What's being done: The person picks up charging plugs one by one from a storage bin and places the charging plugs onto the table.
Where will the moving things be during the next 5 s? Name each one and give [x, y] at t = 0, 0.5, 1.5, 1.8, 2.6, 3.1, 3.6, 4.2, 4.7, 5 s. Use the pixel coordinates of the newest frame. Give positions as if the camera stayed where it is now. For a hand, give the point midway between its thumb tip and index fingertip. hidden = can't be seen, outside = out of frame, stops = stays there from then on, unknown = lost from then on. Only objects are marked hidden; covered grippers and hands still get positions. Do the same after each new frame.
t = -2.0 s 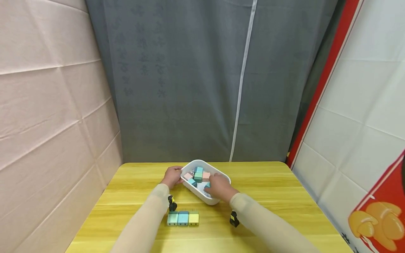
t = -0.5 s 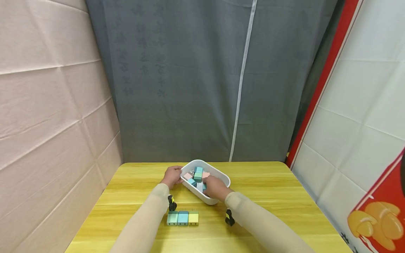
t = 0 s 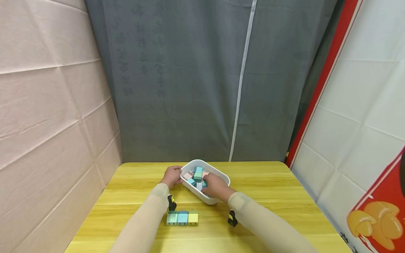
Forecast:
blue charging plug: [204, 184] [206, 183] [205, 193] [205, 198] [204, 205] [202, 211] [202, 214] stops
right hand: [201, 188] [202, 188] [201, 197] [200, 202] [199, 210] [198, 217] stops

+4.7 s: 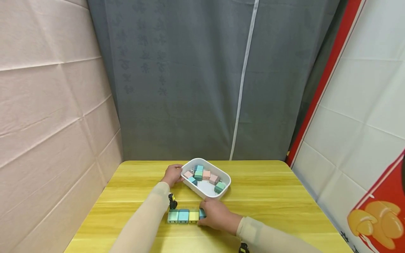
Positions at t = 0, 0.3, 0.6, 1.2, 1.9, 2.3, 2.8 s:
right hand: [199, 220] [198, 218] [201, 209] [212, 190] stops

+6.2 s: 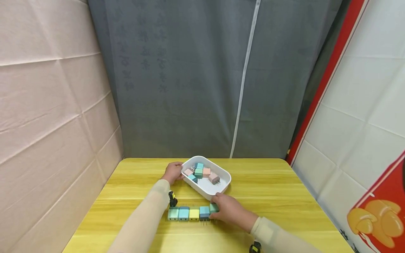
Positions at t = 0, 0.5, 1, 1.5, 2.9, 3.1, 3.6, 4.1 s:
right hand: [210, 214] [209, 216] [209, 216] [213, 206] [212, 185] [212, 185] [212, 186] [211, 182]

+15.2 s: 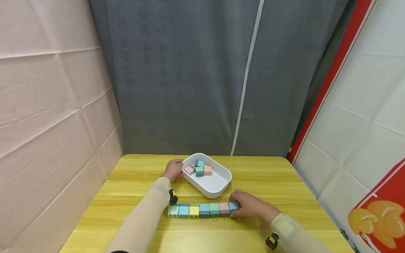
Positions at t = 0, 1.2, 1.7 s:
right hand: [231, 213] [229, 203] [220, 179]

